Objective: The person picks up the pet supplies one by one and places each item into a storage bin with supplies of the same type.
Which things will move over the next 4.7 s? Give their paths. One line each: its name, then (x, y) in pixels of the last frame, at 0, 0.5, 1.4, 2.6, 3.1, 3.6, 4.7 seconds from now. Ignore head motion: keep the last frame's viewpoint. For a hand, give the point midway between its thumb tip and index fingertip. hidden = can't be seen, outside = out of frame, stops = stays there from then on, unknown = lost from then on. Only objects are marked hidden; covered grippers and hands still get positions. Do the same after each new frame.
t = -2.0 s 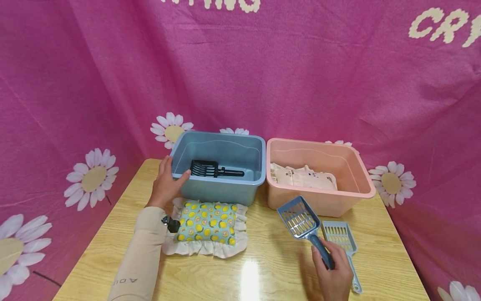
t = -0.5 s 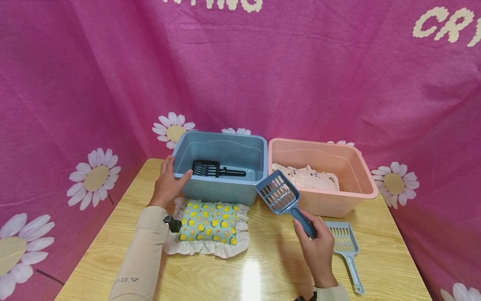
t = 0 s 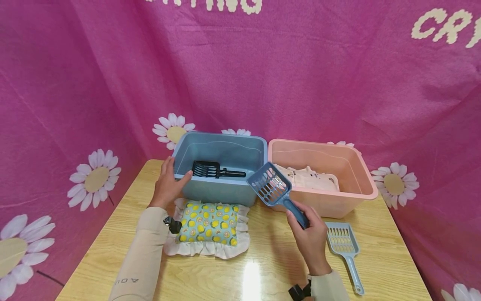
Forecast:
dark blue litter scoop: (277, 194) (265, 188) (250, 172) (231, 161) (226, 160) (221, 163) (216, 168)
right hand: (291, 205) (279, 198) (267, 183) (247, 165) (242, 162) (236, 162) (232, 164)

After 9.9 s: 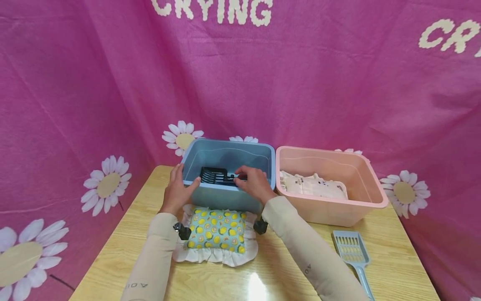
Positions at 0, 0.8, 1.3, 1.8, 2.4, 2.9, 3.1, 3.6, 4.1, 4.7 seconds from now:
right hand: (237, 176) (244, 175) (250, 181) (260, 193) (294, 212) (329, 231) (340, 238) (357, 249) (366, 261) (370, 270)

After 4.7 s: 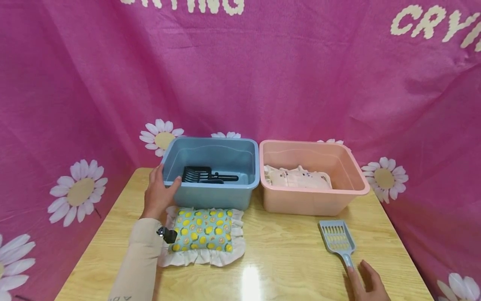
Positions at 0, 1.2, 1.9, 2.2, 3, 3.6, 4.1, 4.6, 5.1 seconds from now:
light blue litter scoop: (341, 247) (344, 250) (343, 248) (342, 250) (343, 252) (342, 250) (337, 248) (330, 239) (310, 210)
right hand: (356, 257) (351, 260) (350, 261) (352, 261) (356, 262) (359, 259) (354, 254) (348, 242) (333, 213)

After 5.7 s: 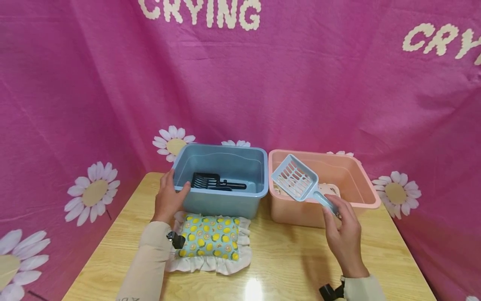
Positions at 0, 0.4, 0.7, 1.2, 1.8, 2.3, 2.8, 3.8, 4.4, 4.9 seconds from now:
light blue litter scoop: (305, 186) (291, 176) (284, 168) (266, 161) (244, 158) (235, 159) (226, 162) (219, 172) (219, 177) (217, 180)
right hand: (323, 200) (311, 188) (304, 180) (287, 171) (265, 165) (255, 164) (247, 166) (236, 172) (235, 176) (232, 179)

